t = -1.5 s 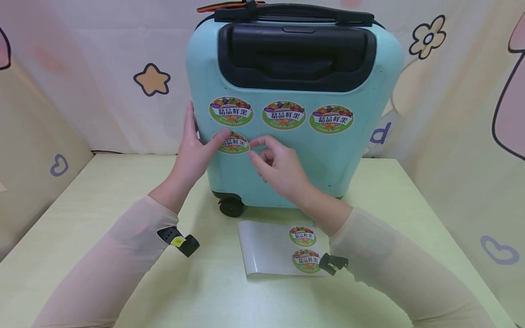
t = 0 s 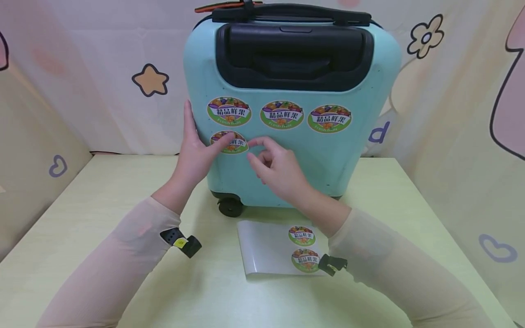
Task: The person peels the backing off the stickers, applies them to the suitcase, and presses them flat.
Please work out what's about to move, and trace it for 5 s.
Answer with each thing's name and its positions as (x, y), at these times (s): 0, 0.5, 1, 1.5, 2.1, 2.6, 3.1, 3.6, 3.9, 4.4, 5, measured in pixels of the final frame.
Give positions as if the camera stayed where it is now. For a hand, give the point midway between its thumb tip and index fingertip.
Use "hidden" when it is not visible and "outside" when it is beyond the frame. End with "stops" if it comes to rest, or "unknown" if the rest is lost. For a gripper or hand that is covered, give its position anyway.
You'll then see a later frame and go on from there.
left hand: (216, 119) (218, 130) (219, 131) (213, 117) (222, 128) (218, 124) (218, 115) (222, 120) (224, 125) (227, 130) (227, 122)
right hand: (251, 152) (251, 153) (251, 152) (251, 153) (252, 154) (252, 154) (252, 155) (251, 156) (252, 158) (254, 159) (281, 106)

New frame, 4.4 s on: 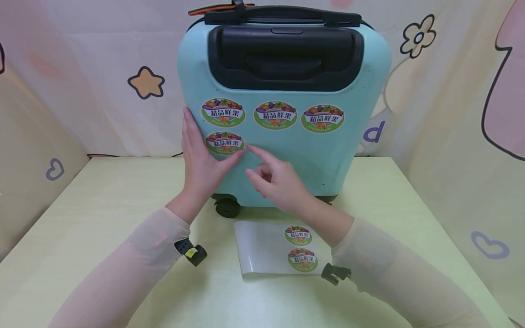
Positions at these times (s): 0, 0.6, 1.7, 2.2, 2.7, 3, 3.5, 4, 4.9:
left hand: (222, 131) (222, 123) (222, 134) (212, 130) (207, 130) (206, 130) (206, 130) (203, 145) (211, 180)
right hand: (250, 159) (274, 107) unknown

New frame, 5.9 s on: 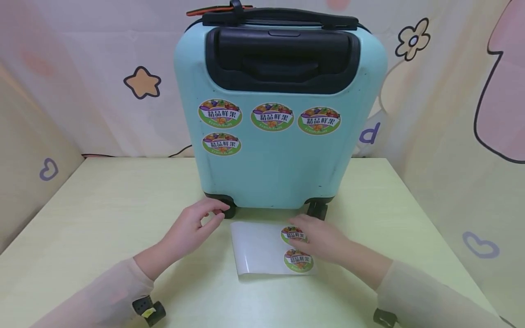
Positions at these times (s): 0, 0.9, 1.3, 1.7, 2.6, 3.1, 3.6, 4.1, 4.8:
white glossy sticker backing sheet: (273, 248) (273, 248) (273, 250) (273, 252) (270, 257) (266, 260) (259, 255) (256, 248) (255, 247)
oval fruit sticker: (294, 236) (294, 236) (294, 236) (293, 233) (284, 225) (281, 220) (286, 220) (289, 223) (299, 224)
left hand: (232, 209) (275, 225) (279, 225) (278, 228) (281, 224) (279, 223) (274, 217) (270, 216) (267, 218)
right hand: (290, 227) (288, 231) (289, 234) (289, 229) (286, 229) (286, 228) (290, 226) (296, 223) (311, 221)

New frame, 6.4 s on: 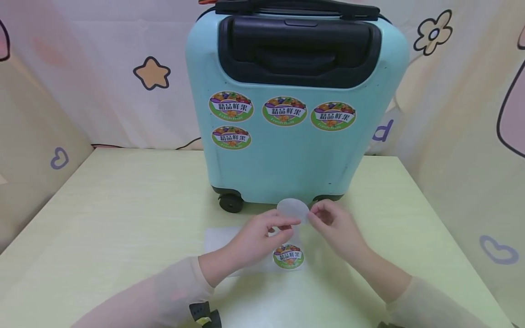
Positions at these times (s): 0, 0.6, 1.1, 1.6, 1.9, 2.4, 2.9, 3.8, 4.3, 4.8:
oval fruit sticker: (293, 210) (287, 210) (298, 207) (292, 214) (291, 210) (290, 193) (281, 158) (277, 145) stops
left hand: (297, 222) (296, 218) (295, 217) (284, 210) (280, 205) (272, 191) (257, 155) (276, 102) (272, 119) unknown
right hand: (309, 213) (302, 213) (298, 214) (302, 208) (303, 209) (308, 195) (301, 164) (296, 150) stops

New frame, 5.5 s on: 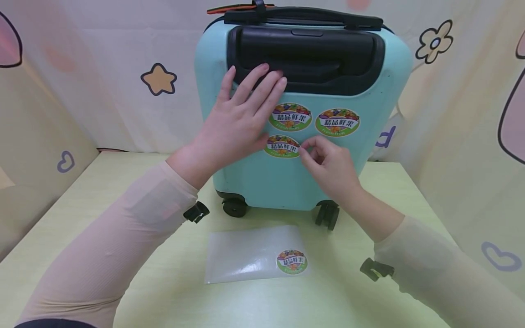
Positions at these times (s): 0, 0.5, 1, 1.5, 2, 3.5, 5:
left hand: (280, 114) (282, 126) unknown

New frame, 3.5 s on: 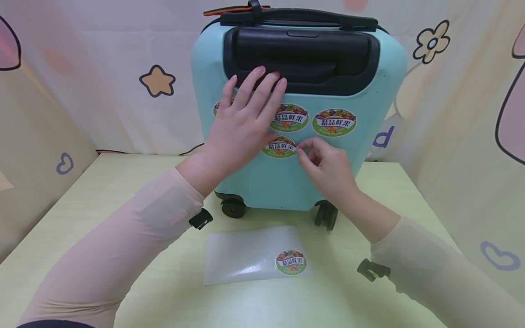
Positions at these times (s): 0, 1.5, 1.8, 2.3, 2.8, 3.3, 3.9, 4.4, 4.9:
left hand: (284, 114) (290, 130) (290, 123) (291, 120) (291, 132) (294, 128) (294, 118) (297, 133) (297, 122)

